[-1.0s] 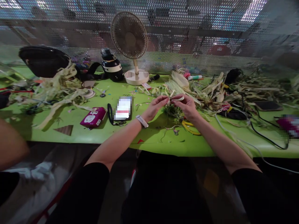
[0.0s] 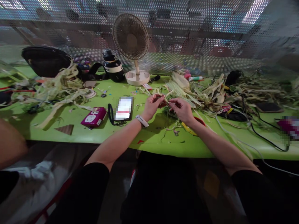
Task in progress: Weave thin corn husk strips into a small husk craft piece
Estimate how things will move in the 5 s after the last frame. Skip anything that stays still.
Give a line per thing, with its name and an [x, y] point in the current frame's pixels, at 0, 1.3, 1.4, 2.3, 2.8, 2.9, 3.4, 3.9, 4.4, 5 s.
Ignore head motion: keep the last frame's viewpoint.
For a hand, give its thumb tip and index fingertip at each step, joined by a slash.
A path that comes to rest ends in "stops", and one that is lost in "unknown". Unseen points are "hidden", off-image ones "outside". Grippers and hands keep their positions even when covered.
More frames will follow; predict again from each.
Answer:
small woven corn husk piece: [166, 97] [169, 101] [169, 101] [168, 102] [168, 104] [168, 105] [169, 101] stops
left hand: [164, 97]/[163, 98] [166, 103]/[166, 101] [167, 102]/[167, 100] [167, 104]/[166, 100] [168, 109]/[169, 106] [168, 110]/[169, 107] [168, 104]/[167, 100] [167, 102]/[167, 99] stops
right hand: [168, 104]/[168, 103] [169, 103]/[171, 102] [169, 102]/[172, 101] [170, 107]/[166, 106] [169, 105]/[169, 106] [169, 105]/[169, 106] [170, 102]/[172, 102] [170, 102]/[171, 101] [172, 99]/[174, 100] [171, 105]/[168, 106]

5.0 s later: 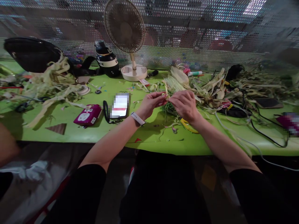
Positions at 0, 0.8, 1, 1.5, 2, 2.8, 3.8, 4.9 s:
left hand: [166, 97]/[166, 94] [169, 98]/[166, 96] [166, 95]/[164, 93] [165, 95]/[161, 94] [170, 102]/[168, 101] [169, 99]/[167, 99] [168, 99]/[164, 96] [172, 103]/[166, 100]
right hand: [170, 102]/[167, 102] [171, 96]/[172, 96] [169, 97]/[170, 99] [169, 99]/[169, 101] [169, 102]/[168, 100] [178, 90]/[176, 92] [169, 101]/[167, 99] [172, 101]/[172, 105]

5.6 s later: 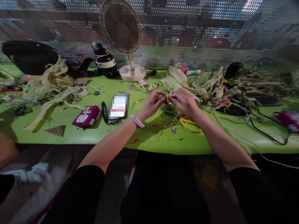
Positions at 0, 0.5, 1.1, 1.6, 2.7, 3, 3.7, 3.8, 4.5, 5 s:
left hand: [168, 98]/[165, 97] [168, 101]/[166, 99] [166, 99]/[166, 99] [169, 100]/[167, 100] [167, 97]/[165, 99] [169, 98]/[164, 104] [168, 101]/[169, 103] [169, 104]/[170, 105] stops
right hand: [170, 98]/[169, 100] [170, 100]/[167, 100] [168, 100]/[167, 100] [169, 100]/[170, 101] [171, 100]/[171, 95] [169, 103]/[169, 99] [171, 93]/[175, 102] [170, 96]/[175, 104] [174, 92]/[177, 103] [174, 94]/[176, 103]

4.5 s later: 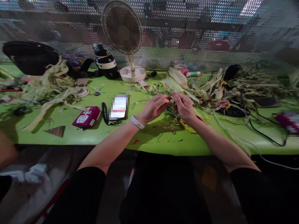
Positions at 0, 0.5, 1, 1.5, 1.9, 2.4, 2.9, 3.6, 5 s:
small woven corn husk piece: [172, 100] [172, 100] [171, 101] [172, 102] [172, 101] [174, 105] [171, 102] [170, 100] [165, 95]
left hand: [169, 106]/[170, 106] [169, 106]/[171, 106] [168, 109]/[171, 108] [168, 106]/[169, 105] [169, 101]/[167, 105] [175, 109]/[168, 111] [171, 102]/[166, 108] [171, 102]/[165, 109] [164, 96]/[160, 94]
right hand: [174, 94]/[177, 104] [174, 95]/[177, 105] [173, 94]/[178, 105] [174, 95]/[181, 104] [175, 94]/[180, 102] [174, 92]/[179, 103] [173, 92]/[176, 102] [173, 94]/[177, 105] [165, 100]/[168, 106]

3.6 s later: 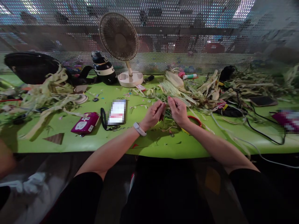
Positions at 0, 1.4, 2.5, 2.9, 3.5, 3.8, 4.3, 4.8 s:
small woven corn husk piece: [166, 103] [162, 98] [161, 99] [162, 100] [161, 99] [162, 101] [163, 102] [164, 103]
left hand: [167, 105]/[163, 113] [161, 99]/[158, 98] [156, 94]/[156, 98] [163, 99]/[160, 104] [162, 99]/[158, 104] [164, 103]/[159, 107] [166, 103]/[163, 105] [166, 107]/[161, 106]
right hand: [169, 98]/[174, 108] [162, 103]/[165, 110] [160, 106]/[162, 111] [160, 106]/[163, 112] [168, 100]/[171, 99] [165, 103]/[163, 103] [166, 102]/[165, 103] [166, 100]/[166, 103]

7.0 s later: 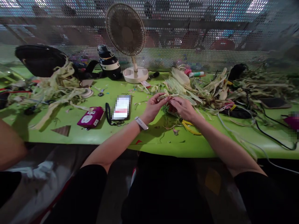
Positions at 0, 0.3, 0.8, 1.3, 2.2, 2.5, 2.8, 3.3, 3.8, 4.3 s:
small woven corn husk piece: [167, 96] [165, 95] [165, 96] [166, 97] [169, 102] [170, 100] [170, 100] [170, 101] [170, 100] [172, 104]
left hand: [169, 98]/[166, 95] [168, 97]/[166, 94] [169, 97]/[167, 94] [169, 97]/[167, 95] [173, 104]/[171, 101] [172, 103]/[170, 100] [172, 102]/[172, 100] [176, 107]/[171, 105] [175, 107]/[169, 107] [174, 105]/[173, 109]
right hand: [168, 101]/[170, 107] [168, 102]/[166, 103] [166, 102]/[168, 105] [166, 107]/[168, 109] [172, 97]/[176, 105] [173, 97]/[177, 105] [173, 96]/[174, 105] [171, 98]/[176, 107] stops

